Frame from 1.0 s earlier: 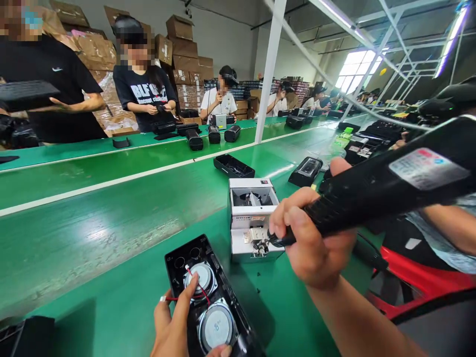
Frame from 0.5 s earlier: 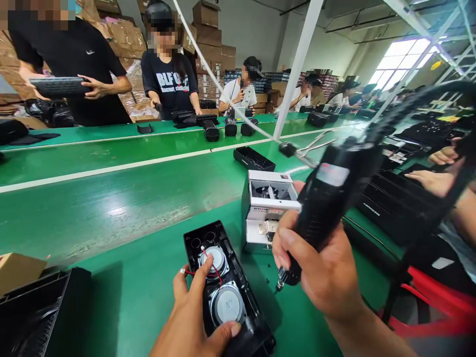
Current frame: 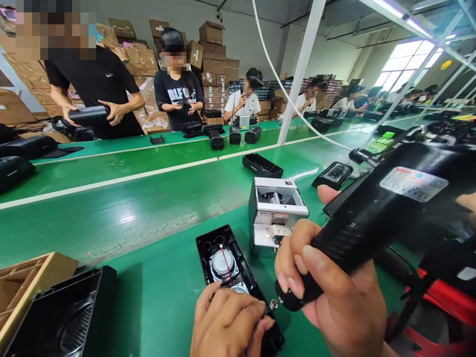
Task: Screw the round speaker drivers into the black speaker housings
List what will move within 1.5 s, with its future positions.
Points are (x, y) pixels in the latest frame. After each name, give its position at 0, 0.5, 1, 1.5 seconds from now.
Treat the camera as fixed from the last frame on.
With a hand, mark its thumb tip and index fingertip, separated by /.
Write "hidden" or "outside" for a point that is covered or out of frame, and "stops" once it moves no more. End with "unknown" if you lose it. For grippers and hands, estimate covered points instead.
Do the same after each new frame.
black electric screwdriver: (372, 220) (405, 232) (386, 236) (369, 265)
black speaker housing: (232, 278) (231, 276) (233, 278) (237, 292)
left hand: (261, 310)/(266, 314) (260, 308)/(266, 310) (260, 310)/(264, 316) outside/(232, 264)
right hand: (305, 240)/(324, 196) (328, 246)/(352, 208) (321, 245)/(342, 207) (291, 277)/(307, 240)

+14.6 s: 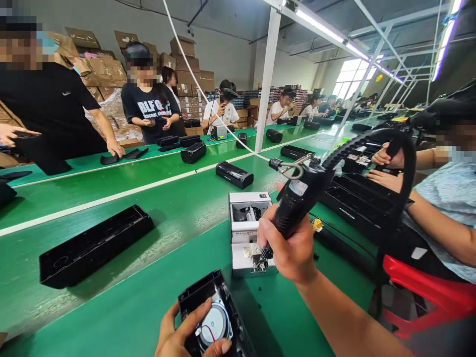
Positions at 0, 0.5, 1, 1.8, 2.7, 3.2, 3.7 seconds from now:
black electric screwdriver: (294, 206) (292, 213) (281, 212) (239, 237) (237, 242) (380, 251) (363, 207)
black speaker housing: hidden hidden (211, 333) (213, 324) (222, 312) (205, 301) hidden
right hand: (262, 219)/(274, 217) (263, 225)/(274, 227) (250, 234)/(258, 222) (212, 253)/(224, 243) (208, 268)/(218, 259) (341, 257)/(360, 222) (308, 220)/(336, 183)

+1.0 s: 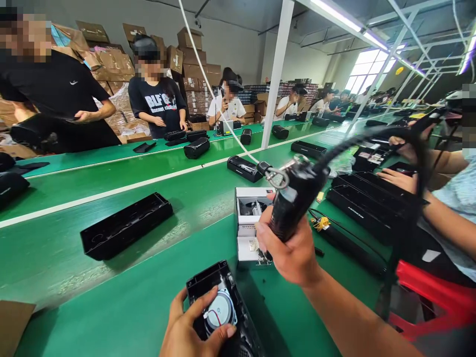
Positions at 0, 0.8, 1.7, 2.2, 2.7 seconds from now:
black electric screwdriver: (290, 206) (248, 229) (245, 234) (397, 245) (379, 202)
black speaker housing: (223, 312) (226, 304) (233, 295) (217, 284) hidden
right hand: (258, 227)/(267, 215) (222, 242)/(233, 234) (217, 257)/(227, 249) (355, 250)/(377, 216) (319, 214)/(351, 178)

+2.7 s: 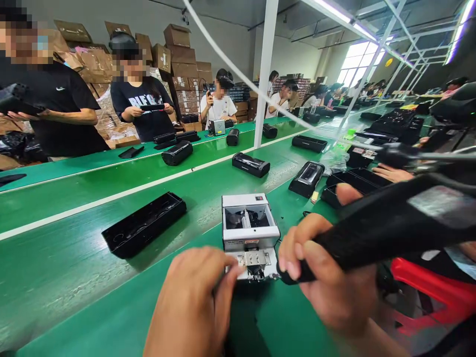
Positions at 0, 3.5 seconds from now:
black electric screwdriver: (379, 230) (209, 283)
left hand: (232, 252)/(235, 258) (204, 352)/(198, 326)
right hand: (307, 241)/(342, 194) (176, 328)/(188, 299)

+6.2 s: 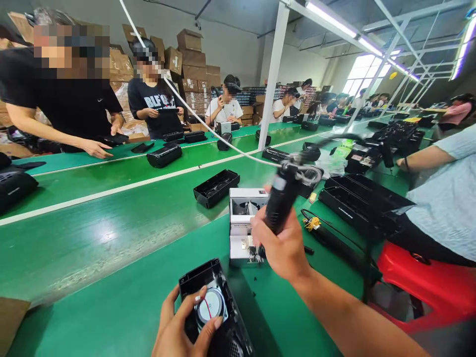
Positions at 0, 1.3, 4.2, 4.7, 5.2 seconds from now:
black electric screwdriver: (278, 203) (289, 277) (296, 257) stops
black speaker housing: (214, 312) (196, 334) (234, 258) stops
small black manual screwdriver: (309, 251) hidden (303, 243) (309, 234) (320, 211)
left hand: (209, 313)/(203, 294) (207, 314)/(208, 293) (241, 255)/(244, 257) unknown
right hand: (250, 227)/(260, 217) (235, 298)/(237, 269) (297, 244)/(295, 243) (335, 232)/(332, 232) (296, 221)/(295, 228)

